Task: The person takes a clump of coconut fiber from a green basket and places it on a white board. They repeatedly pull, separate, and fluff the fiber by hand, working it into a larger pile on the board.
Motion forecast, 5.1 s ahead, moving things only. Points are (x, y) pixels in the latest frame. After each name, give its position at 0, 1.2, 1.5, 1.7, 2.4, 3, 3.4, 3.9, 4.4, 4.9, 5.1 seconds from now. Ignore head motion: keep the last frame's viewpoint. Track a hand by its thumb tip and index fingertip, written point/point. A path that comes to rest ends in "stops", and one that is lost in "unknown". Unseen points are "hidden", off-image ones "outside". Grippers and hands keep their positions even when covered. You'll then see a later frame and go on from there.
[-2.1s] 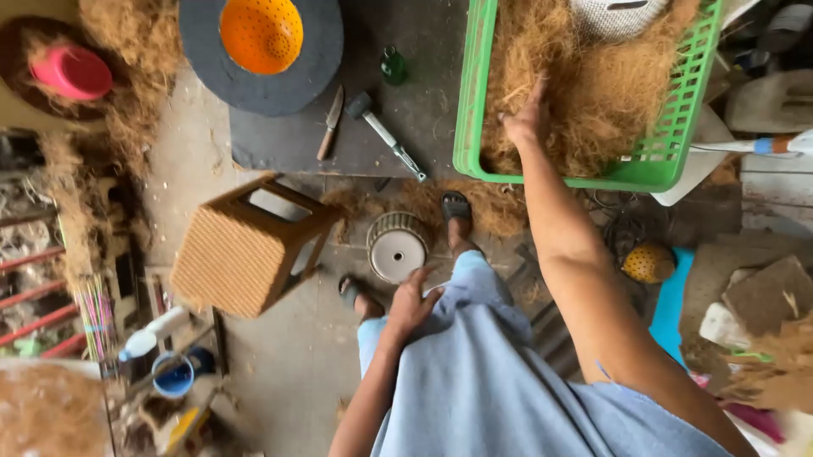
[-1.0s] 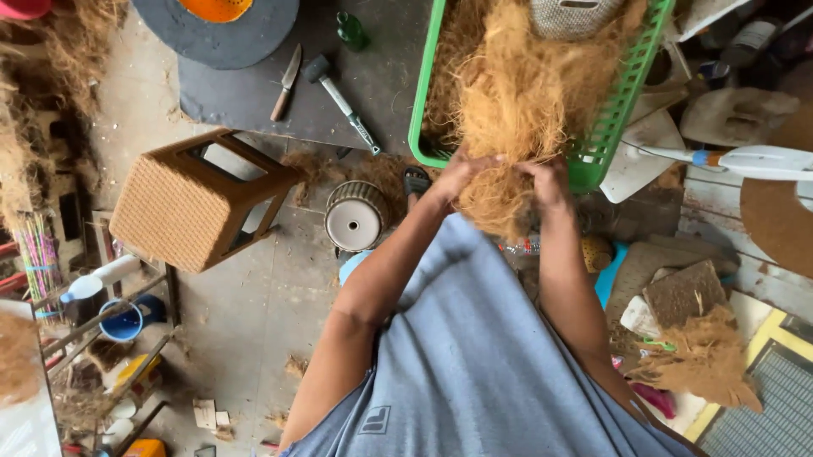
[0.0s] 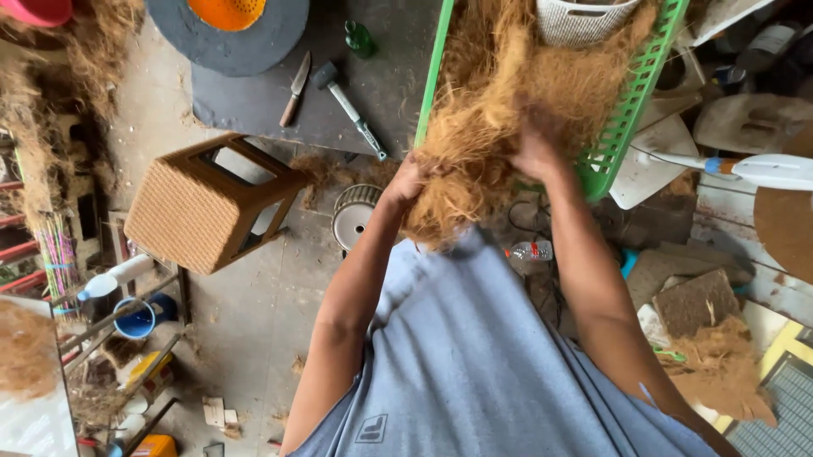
clump of coconut fiber: (467, 159) (393, 176) (406, 173) (423, 178) (347, 188) (234, 321) (147, 406) (36, 433) (20, 383) (41, 381) (41, 381)
loose mat of coconut fiber: (24, 352) (24, 352) (24, 352) (24, 352) (24, 352) (24, 352) (24, 352) (24, 352) (24, 352) outside outside
left hand: (444, 165)/(446, 155) (365, 182)/(370, 179) (403, 189)/(371, 143) (389, 163)/(386, 161) (274, 233)/(252, 218) (153, 422)/(140, 423) outside outside outside outside outside
right hand: (511, 159)/(520, 104) (436, 126)/(398, 84) (410, 149)/(401, 146) (452, 145)/(432, 136) (367, 192)/(357, 150) (190, 315)/(193, 311) (17, 375)/(22, 379) outside outside outside outside

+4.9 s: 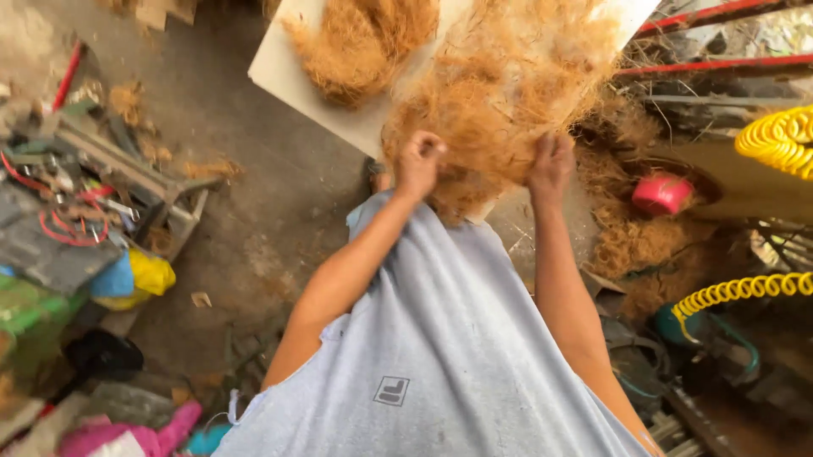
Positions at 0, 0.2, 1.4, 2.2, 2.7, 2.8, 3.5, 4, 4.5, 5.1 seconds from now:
loose mat of coconut fiber: (502, 102) (496, 102) (486, 99) (492, 93) (492, 93) (492, 89) (489, 91) (491, 92) stops
left hand: (441, 146)/(439, 142) (441, 146)/(432, 130) (496, 149)/(463, 123) (468, 147)/(435, 144) (522, 125)/(515, 130) (529, 125)/(526, 127) (471, 145)/(472, 143) (500, 113)/(499, 111) (470, 130)/(469, 129) (536, 135)/(522, 106)
right hand: (549, 131)/(543, 150) (564, 111)/(557, 128) (536, 94)/(536, 106) (621, 18)/(615, 35) (543, 118)/(540, 114) (533, 115)/(523, 123) (584, 65)/(582, 72) (545, 93)/(548, 80) (545, 72)/(548, 83) (542, 91)/(544, 92)

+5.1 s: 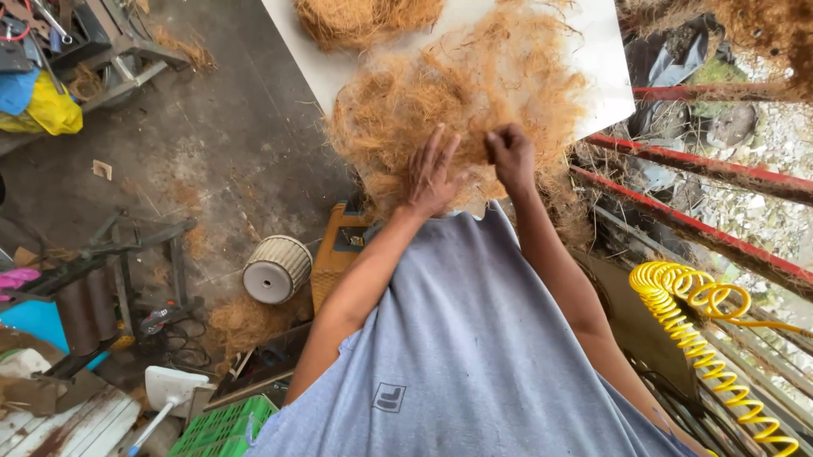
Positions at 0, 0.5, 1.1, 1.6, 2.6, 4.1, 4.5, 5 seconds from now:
clump of coconut fiber: (368, 18) (368, 18) (368, 18) outside outside hidden (397, 0) (397, 0)
loose mat of coconut fiber: (457, 112) (457, 114) (448, 117) (449, 109) (441, 84) (476, 107) (454, 107) (454, 113)
left hand: (465, 168)/(461, 132) (457, 158)/(452, 137) (427, 143)/(425, 116) (368, 23)/outside (451, 27)/outside unknown
right hand: (490, 134)/(492, 136) (529, 129)/(530, 128) (543, 87)/(552, 68) (411, 13)/outside (522, 64)/(539, 10) (643, 114)/(633, 120) (561, 99)/(558, 104) (561, 110)/(563, 104)

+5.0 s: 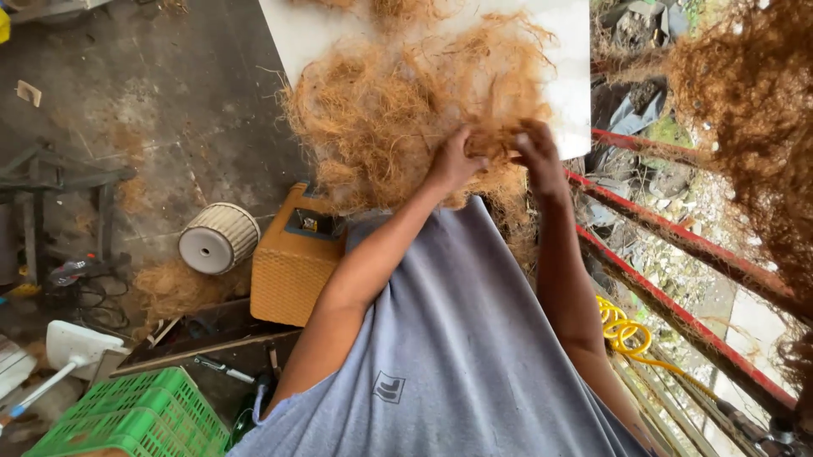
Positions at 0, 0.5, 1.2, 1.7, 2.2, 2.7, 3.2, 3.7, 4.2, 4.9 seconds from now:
clump of coconut fiber: (381, 6) (381, 6) (381, 6) (381, 6) (381, 6) outside outside outside outside outside
loose mat of coconut fiber: (419, 114) (419, 114) (420, 115) (419, 117) (420, 110) (419, 112) (419, 112) (419, 112) (436, 108) (433, 113)
left hand: (489, 161)/(478, 131) (468, 155)/(480, 130) (472, 163)/(487, 157) (483, 185)/(500, 161) (432, 172)/(434, 134) (358, 72)/(340, 14) outside outside (457, 122)/(449, 129) (468, 122)/(464, 110)
right hand: (517, 135)/(521, 130) (535, 143)/(536, 142) (563, 138)/(562, 141) (585, 138)/(584, 138) (588, 110)/(596, 89) outside outside (547, 7)/outside (486, 116)/(486, 139) (512, 108)/(501, 131)

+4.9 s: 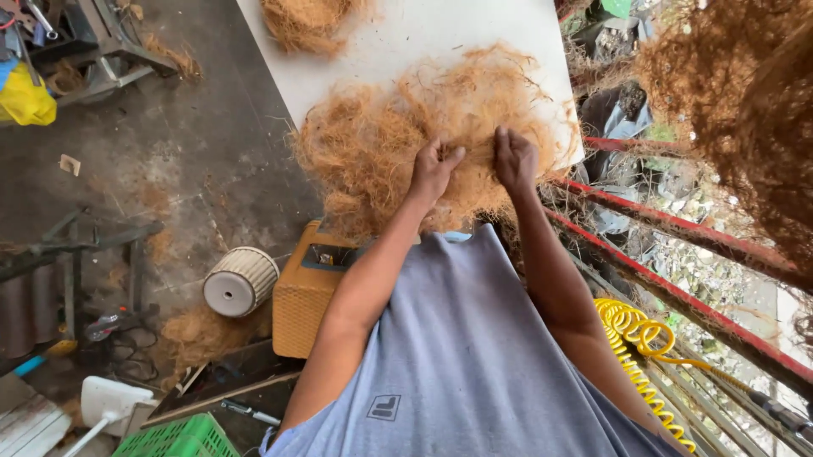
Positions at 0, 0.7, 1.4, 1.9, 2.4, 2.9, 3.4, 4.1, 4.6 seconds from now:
left hand: (460, 145)/(455, 135) (456, 156)/(441, 142) (461, 152)/(438, 133) (454, 142)/(426, 117) (417, 137)/(390, 118) (428, 141)/(389, 112) (449, 143)/(441, 148) (422, 151)/(397, 133) (417, 162)/(403, 150)
right hand: (500, 128)/(494, 150) (494, 130)/(489, 147) (478, 139)/(491, 136) (497, 131)/(498, 133) (537, 119)/(544, 111) (458, 132)/(462, 131) (497, 121)/(497, 123) (540, 110)/(559, 93) (449, 152)/(458, 161)

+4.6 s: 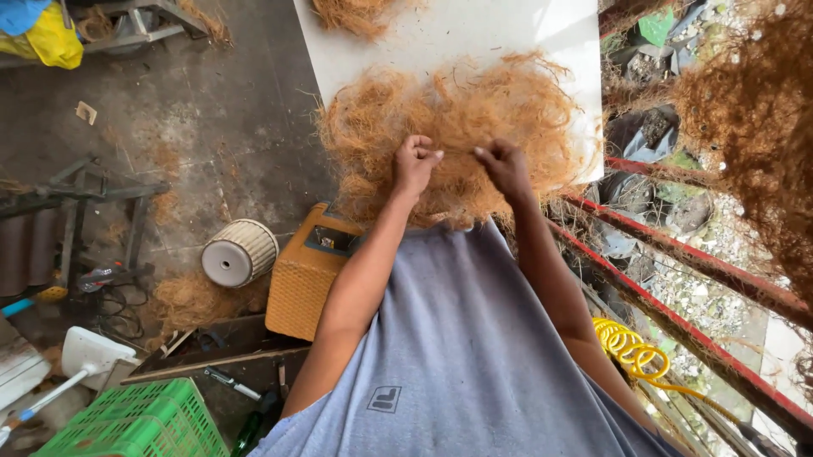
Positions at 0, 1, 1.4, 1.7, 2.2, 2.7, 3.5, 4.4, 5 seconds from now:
loose mat of coconut fiber: (447, 142) (450, 142) (447, 141) (446, 137) (447, 136) (438, 134) (443, 134) (472, 142) (470, 148)
left hand: (440, 153)/(428, 140) (437, 128)/(435, 125) (421, 131)/(413, 116) (491, 119)/(479, 90) (474, 115)/(476, 114) (510, 141)/(517, 118) (497, 116)/(469, 61) (396, 120)/(388, 119) (397, 156)/(399, 112)
right hand: (473, 147)/(481, 158) (534, 159)/(542, 159) (576, 153)/(579, 155) (537, 148)/(541, 145) (526, 126)/(537, 130) (539, 115)/(552, 121) (547, 96)/(593, 75) (402, 201)/(417, 200) (388, 178)/(410, 175)

